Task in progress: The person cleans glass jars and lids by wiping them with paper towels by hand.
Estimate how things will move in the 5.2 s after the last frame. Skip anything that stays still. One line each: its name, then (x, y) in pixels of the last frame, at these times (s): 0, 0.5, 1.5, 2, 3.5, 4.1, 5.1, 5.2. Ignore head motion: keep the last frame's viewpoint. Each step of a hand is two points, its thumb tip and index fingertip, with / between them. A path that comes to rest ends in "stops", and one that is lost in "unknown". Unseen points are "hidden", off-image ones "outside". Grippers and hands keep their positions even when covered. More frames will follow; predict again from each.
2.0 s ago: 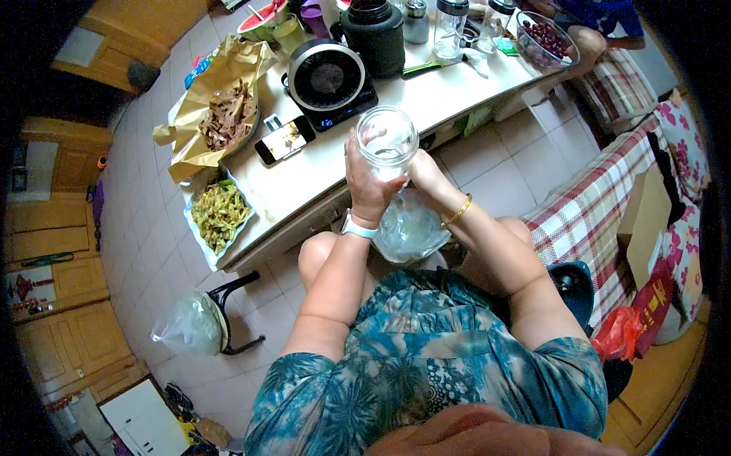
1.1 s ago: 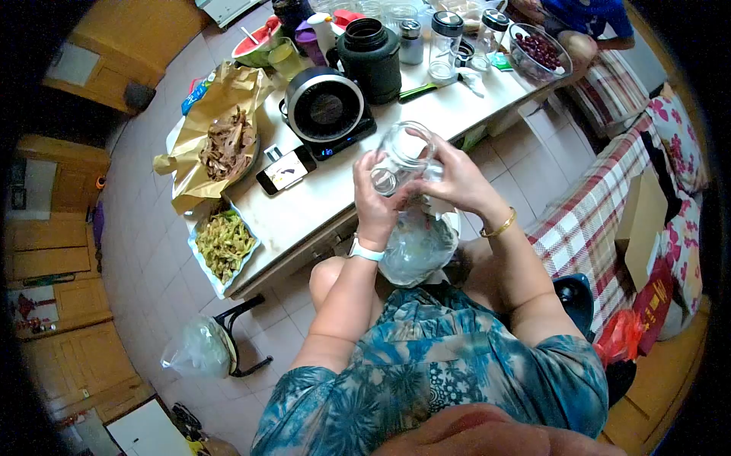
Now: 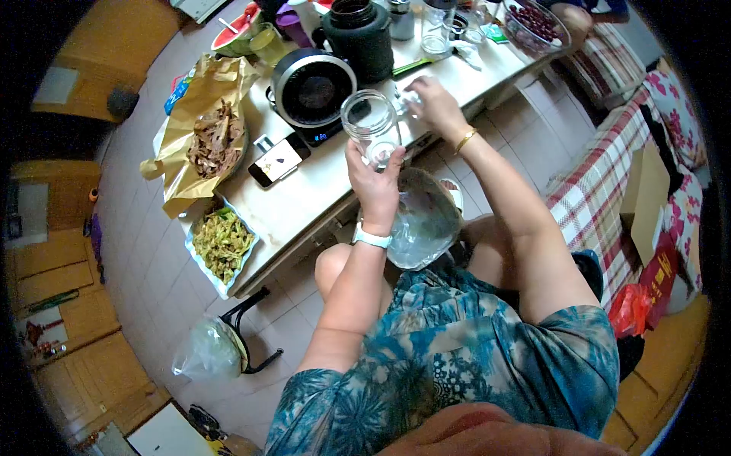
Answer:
clear glass jar: (373, 129) (377, 129) (399, 149) (399, 149) (425, 164) (380, 158) (329, 172) (322, 175)
black and steel jar lid: hidden hidden hidden hidden (590, 270) (587, 270) (484, 192) (457, 198)
left hand: (404, 147)/(366, 133) (406, 153)/(370, 137) (416, 168)/(391, 148) (416, 168)/(392, 149) (437, 187)/(398, 157) (401, 179)/(364, 157) (361, 182)/(323, 176) (348, 183)/(310, 178)
right hand: (410, 105)/(409, 90) (434, 129)/(428, 108) (581, 279)/(583, 270) (572, 272)/(579, 266) (581, 275)/(594, 261) (580, 268)/(604, 258) (514, 183)/(471, 175) (485, 185)/(443, 182)

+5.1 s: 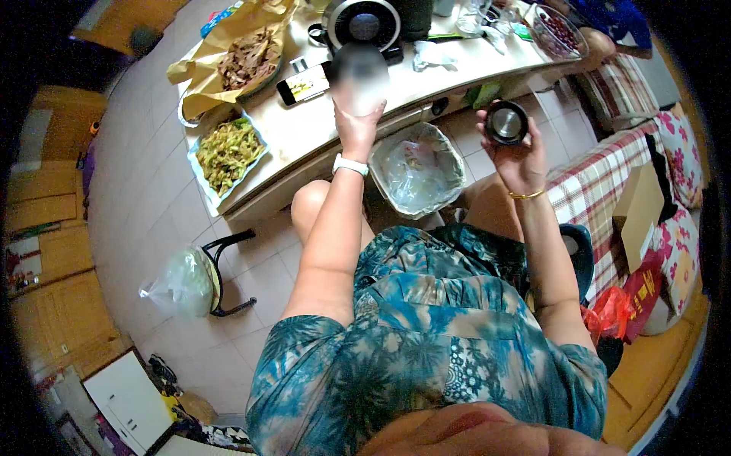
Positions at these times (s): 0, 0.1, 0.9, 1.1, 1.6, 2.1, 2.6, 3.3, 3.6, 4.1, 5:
clear glass jar: (361, 82) (353, 87) (277, 112) stops
white paper towel: (435, 56) (435, 56) (435, 56) (435, 56) (435, 56) (441, 68) (416, 123) (409, 126) (443, 109) (424, 122) (476, 110)
black and steel jar lid: (506, 123) (480, 122) (426, 135) (423, 133) (404, 136) (401, 126) (405, 125) (413, 141) (417, 132) (412, 133) (416, 145)
left hand: (388, 102)/(353, 90) (374, 103)/(339, 92) (308, 116)/(269, 127) (370, 151)/(318, 138) (422, 153)/(394, 119) (398, 130)/(400, 116) (386, 122)/(414, 118) (404, 131)/(430, 128) (388, 126)/(424, 125) (395, 125)/(417, 129) (431, 160)/(413, 129)
right hand: (534, 117)/(495, 107) (508, 113)/(468, 108) (447, 118)/(415, 126) (441, 121)/(418, 120) (426, 78)/(431, 67) (445, 74)/(446, 70) (427, 141)/(429, 134) (427, 121)/(427, 115) (446, 119)/(446, 108) (423, 141)/(428, 122) (476, 100)/(481, 92)

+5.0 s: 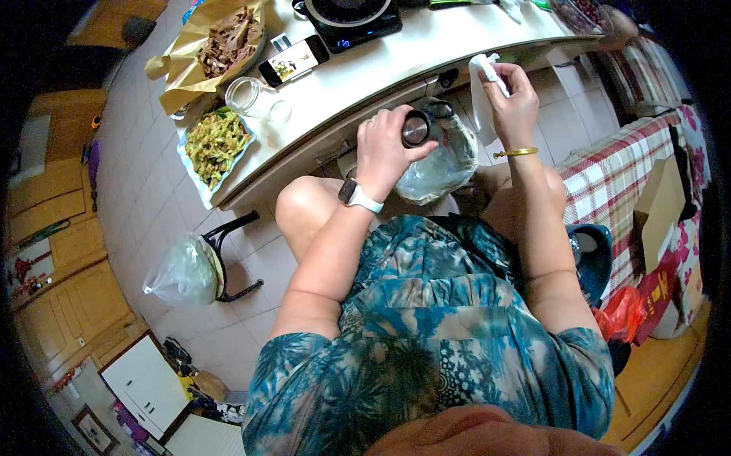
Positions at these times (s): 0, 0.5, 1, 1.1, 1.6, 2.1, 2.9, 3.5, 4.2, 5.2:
white paper towel: (485, 89) (441, 97) (418, 114) (411, 111) (415, 102) (410, 110) (406, 124) (417, 106) (409, 105) (425, 108)
black and steel jar lid: (415, 129) (408, 118) (406, 120) (406, 118) (409, 125) (408, 119) (399, 110) (408, 119) (404, 117) (410, 122)
left hand: (432, 145)/(411, 110) (425, 135)/(395, 100) (421, 136)/(399, 98) (420, 133)/(400, 96) (422, 140)/(404, 106) (424, 139)/(403, 98) (376, 104)/(410, 103) (390, 108)/(419, 104) (379, 108)/(411, 101) (399, 110)/(429, 108)
right hand: (485, 77)/(491, 68) (449, 114)/(450, 95) (420, 137)/(421, 130) (423, 128)/(425, 119) (419, 126)/(417, 117) (422, 122)/(416, 108) (414, 138)/(416, 127) (425, 118)/(419, 105) (422, 118)/(423, 105) (436, 103)/(440, 96)

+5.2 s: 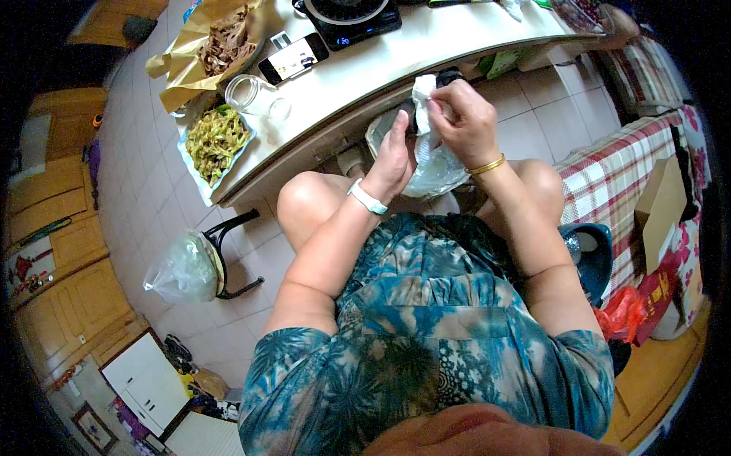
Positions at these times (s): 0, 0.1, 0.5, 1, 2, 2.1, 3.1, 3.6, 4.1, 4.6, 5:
white paper towel: (425, 105) (462, 89) (431, 103) (410, 106) (409, 124) (409, 125) (456, 68) (428, 81) (410, 113) (418, 100) (414, 84)
black and steel jar lid: (410, 119) (413, 113) (403, 107) (391, 103) (392, 114) (396, 116) (400, 110) (407, 113) (405, 112) (402, 113) (391, 104)
left hand: (399, 107)/(429, 105) (383, 104)/(423, 104) (375, 100)/(416, 91) (362, 102)/(406, 90) (365, 96)/(403, 113) (368, 97)/(405, 114) (401, 103)/(409, 100) (427, 129)/(393, 94) (418, 131)/(398, 89) (421, 129)/(397, 89) (371, 102)/(406, 89)
right hand: (436, 100)/(440, 92) (474, 84)/(481, 75) (447, 100)/(444, 84) (433, 117)/(425, 103) (426, 142)/(411, 119) (424, 146)/(410, 124) (466, 91)/(466, 72) (439, 99)/(432, 85) (428, 128)/(421, 118) (438, 118)/(433, 116) (429, 105)/(418, 87)

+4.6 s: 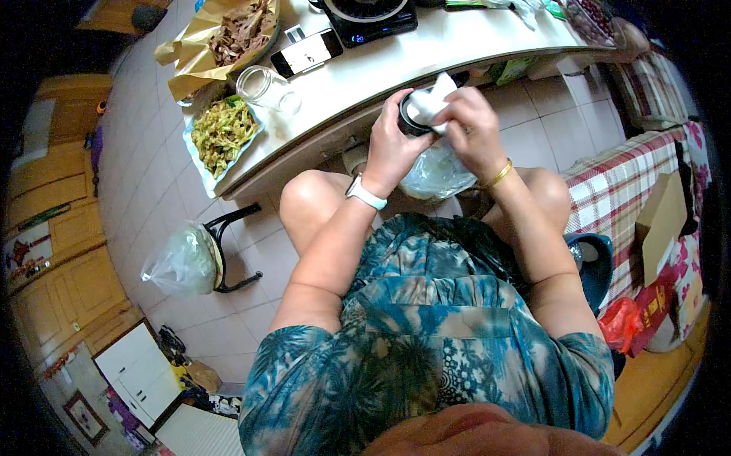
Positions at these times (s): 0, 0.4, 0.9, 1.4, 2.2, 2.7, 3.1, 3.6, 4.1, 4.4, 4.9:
white paper towel: (433, 103) (431, 87) (384, 93) (399, 88) (397, 98) (407, 106) (409, 103) (423, 96) (431, 85) (410, 103) (409, 112)
black and steel jar lid: (416, 114) (407, 105) (416, 104) (429, 108) (428, 111) (449, 120) (453, 123) (500, 99) (483, 111) (471, 134) (432, 166)
left hand: (434, 131)/(413, 90) (387, 101)/(422, 91) (429, 109)/(409, 88) (441, 135)/(388, 68) (351, 85)/(392, 65) (396, 99)/(404, 69) (391, 96)/(401, 78) (378, 90)/(371, 88) (406, 92)/(421, 93) (376, 93)/(378, 86) (359, 93)/(416, 81)
right hand: (452, 121)/(448, 119) (444, 108)/(435, 89) (428, 114)/(435, 77) (426, 133)/(431, 71) (421, 132)/(430, 83) (452, 137)/(434, 98) (466, 139)/(436, 98) (531, 109)/(481, 70) (514, 119)/(462, 81) (493, 155)/(450, 111) (448, 185)/(411, 151)

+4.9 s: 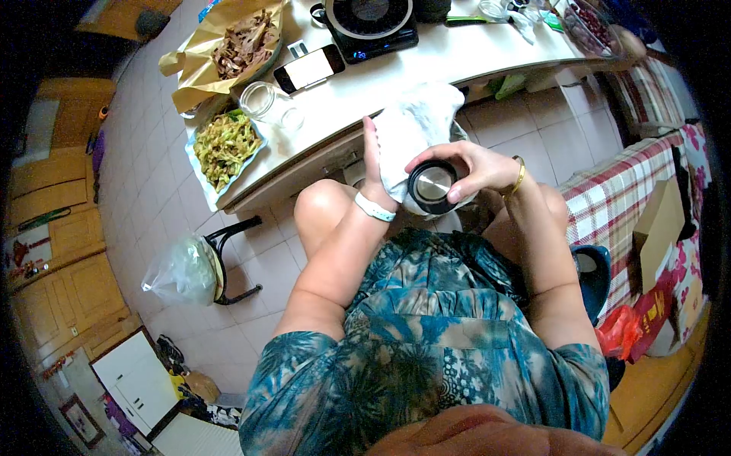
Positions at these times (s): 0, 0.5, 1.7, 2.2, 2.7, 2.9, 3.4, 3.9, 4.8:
clear glass jar: (271, 107) (271, 107) (271, 107) (271, 107) (271, 107) (271, 107) (271, 107) (263, 110) (407, 86)
white paper towel: (411, 131) (422, 157) (417, 157) (433, 145) (417, 149) (430, 152) (383, 173) (260, 133) (342, 146)
black and steel jar lid: (434, 186) (432, 122) (434, 115) (413, 127) (431, 138) (438, 143) (397, 146) (427, 141) (477, 65)
left hand: (362, 112)/(418, 100) (402, 116)/(426, 106) (401, 110)/(433, 101) (382, 107)/(420, 97) (402, 114)/(424, 110) (412, 116)/(435, 118) (374, 128)/(388, 114) (288, 111)/(240, 123) (428, 118)/(392, 82)
right hand: (449, 206)/(413, 170) (418, 149)/(432, 94) (421, 146)/(438, 87) (452, 111)/(446, 113) (436, 116)/(431, 106) (455, 100)/(450, 108) (392, 175)/(396, 111) (425, 153)/(424, 113) (446, 83)/(454, 27)

